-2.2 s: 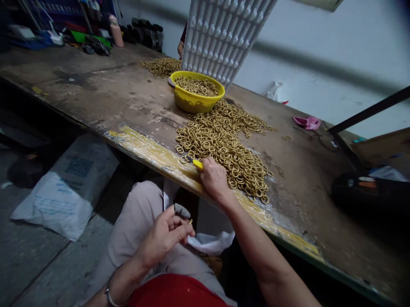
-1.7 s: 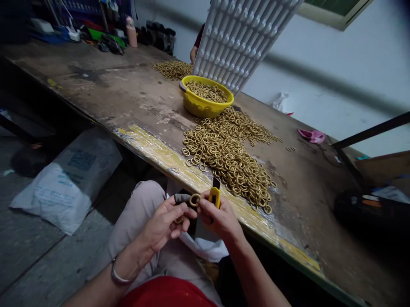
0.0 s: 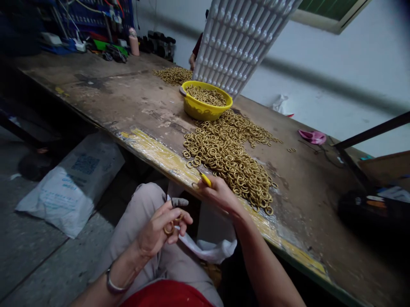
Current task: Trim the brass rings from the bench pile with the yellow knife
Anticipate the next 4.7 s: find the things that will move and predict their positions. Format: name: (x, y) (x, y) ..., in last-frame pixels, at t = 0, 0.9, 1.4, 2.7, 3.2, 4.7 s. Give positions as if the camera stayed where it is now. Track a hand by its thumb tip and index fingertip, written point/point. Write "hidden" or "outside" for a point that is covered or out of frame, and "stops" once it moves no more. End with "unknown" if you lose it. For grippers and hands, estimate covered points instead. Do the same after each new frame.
yellow utility knife: (206, 179) (209, 238) (216, 192) (214, 209) (207, 226) (217, 218)
handful of brass rings: (170, 227) hidden hidden (181, 237) hidden (179, 239)
brass ring: (195, 185) (200, 231) (201, 246) hidden hidden hidden
left hand: (182, 209)/(184, 208) (203, 242)/(195, 241) (200, 254)/(195, 253) (198, 221)/(195, 221) (205, 228)/(198, 236) (197, 225)/(195, 227)
right hand: (201, 184)/(201, 190) (213, 240)/(205, 240) (224, 202)/(220, 201) (201, 213)/(203, 219) (212, 228)/(207, 226) (204, 219)/(203, 227)

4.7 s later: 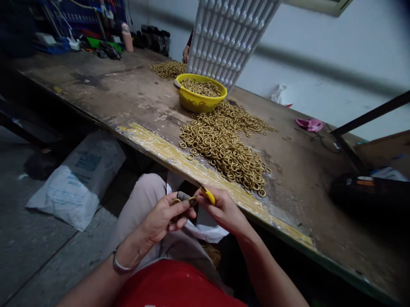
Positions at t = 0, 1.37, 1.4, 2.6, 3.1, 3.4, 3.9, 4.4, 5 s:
yellow utility knife: (209, 195) (211, 204) (211, 204) (207, 192) (203, 210) (198, 210) (193, 161) (199, 160) (213, 183)
handful of brass rings: (175, 215) (175, 209) (175, 209) (182, 204) (178, 204) (178, 207) (178, 202) (172, 184) (180, 195)
brass ring: hidden (191, 157) (191, 157) (191, 157) (191, 157) (191, 157) (189, 160) (187, 164) (195, 187)
left hand: (191, 201)/(190, 205) (192, 207)/(194, 215) (192, 207)/(193, 215) (195, 202)/(193, 209) (191, 202)/(189, 208) (191, 205)/(187, 211) (195, 201)/(189, 210) (184, 180)/(181, 185) (193, 192)/(192, 198)
right hand: (197, 197)/(197, 205) (209, 206)/(208, 213) (209, 206)/(208, 214) (195, 192)/(197, 205) (204, 213)/(198, 211) (204, 212)/(197, 210) (199, 165)/(197, 166) (189, 167)/(192, 171) (199, 186)/(196, 184)

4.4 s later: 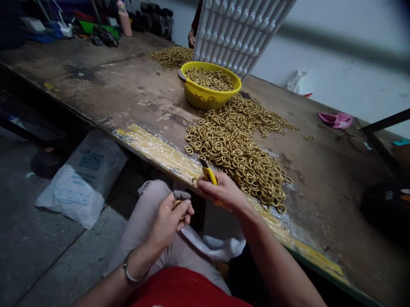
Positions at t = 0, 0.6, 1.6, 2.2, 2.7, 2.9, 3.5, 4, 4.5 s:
yellow utility knife: (209, 175) (228, 208) (214, 234) (199, 164) (218, 181) (226, 203) (215, 229) (220, 185) (202, 164)
handful of brass rings: (177, 205) (187, 221) (188, 235) (191, 228) hidden hidden hidden hidden hidden
brass ring: (195, 182) (206, 214) (207, 228) (208, 231) hidden hidden hidden hidden hidden
brass ring: hidden hidden hidden hidden (199, 184) (206, 208) (207, 220) (208, 239) hidden
left hand: (191, 202)/(188, 205) (203, 218)/(201, 224) (206, 234)/(201, 242) (209, 231)/(203, 231) (195, 202)/(195, 198) (203, 213)/(202, 212) (208, 230)/(203, 237) (206, 246)/(199, 257) (190, 217)/(187, 215)
right hand: (197, 184)/(200, 188) (211, 214)/(206, 207) (219, 234)/(213, 234) (207, 169)/(203, 165) (204, 184)/(204, 190) (210, 207)/(209, 210) (220, 231)/(212, 228) (225, 191)/(221, 191) (204, 170)/(203, 173)

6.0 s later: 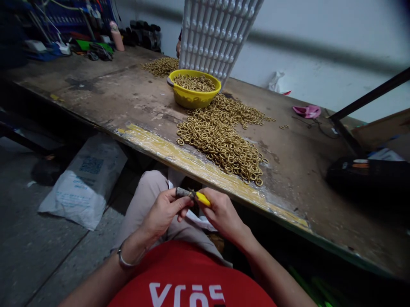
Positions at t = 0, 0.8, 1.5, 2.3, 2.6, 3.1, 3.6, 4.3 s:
yellow utility knife: (202, 199) (190, 155) (191, 154) (193, 188) (191, 184) (173, 141) (192, 158) (196, 193)
brass ring: hidden hidden (176, 162) (181, 180) (183, 184) (184, 191) hidden hidden
brass ring: hidden hidden (178, 140) (178, 140) (178, 140) (177, 152) (176, 167) (185, 182)
left hand: (193, 197)/(191, 203) (193, 198)/(190, 204) (175, 174)/(176, 178) (182, 184)/(181, 191) (180, 189)/(176, 197) (182, 189)/(182, 190) (173, 179)/(175, 181) (188, 186)/(184, 191)
right hand: (198, 200)/(196, 202) (194, 159)/(194, 159) (180, 159)/(183, 165) (197, 189)/(193, 187) (198, 180)/(196, 180) (177, 144)/(178, 143) (179, 163)/(182, 169) (199, 194)/(194, 195)

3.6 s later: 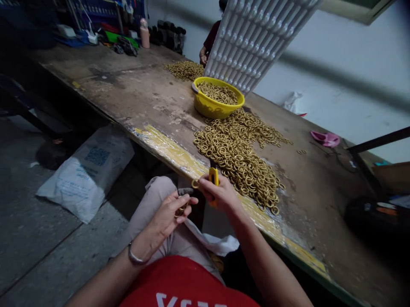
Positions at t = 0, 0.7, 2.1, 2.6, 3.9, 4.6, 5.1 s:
yellow utility knife: (214, 177) (212, 214) (236, 188) (228, 208) (226, 181) (226, 209) (213, 217)
handful of brass rings: (180, 211) hidden (194, 217) (196, 224) (194, 208) (195, 230) (197, 219)
brass ring: (195, 183) (208, 205) hidden hidden hidden hidden hidden
brass ring: hidden hidden (220, 185) (211, 201) (206, 206) hidden hidden
left hand: (191, 196)/(191, 196) (211, 211)/(203, 212) (207, 202)/(206, 204) (215, 208)/(211, 210) (210, 208)/(203, 209) (213, 216)/(207, 217) (213, 218)/(205, 221)
right hand: (200, 180)/(200, 185) (216, 216)/(209, 216) (226, 184)/(226, 193) (216, 203)/(212, 215) (231, 188)/(228, 188) (217, 210)/(218, 219) (221, 218)/(215, 217)

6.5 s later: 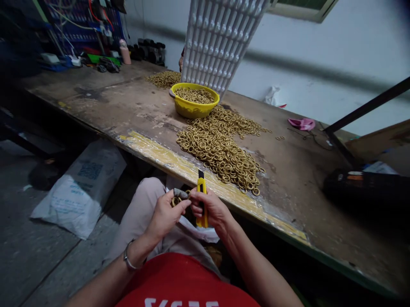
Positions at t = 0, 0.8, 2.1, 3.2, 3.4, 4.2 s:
yellow utility knife: (202, 193) (203, 192) (214, 181) (204, 186) (199, 198) (216, 180)
handful of brass rings: (176, 201) (175, 207) (177, 211) (177, 207) (176, 205) (181, 206)
brass ring: (189, 194) (191, 204) (192, 209) hidden hidden hidden
brass ring: hidden hidden hidden (190, 191) (190, 190) (195, 200)
left hand: (190, 200)/(185, 202) (189, 203)/(188, 206) (193, 214)/(185, 218) (191, 196)/(192, 196) (191, 195)/(190, 200) (193, 205)/(186, 213)
right hand: (191, 193)/(195, 197) (191, 195)/(193, 197) (219, 187)/(216, 186) (192, 188)/(191, 194) (196, 199)/(192, 202) (220, 185)/(216, 185)

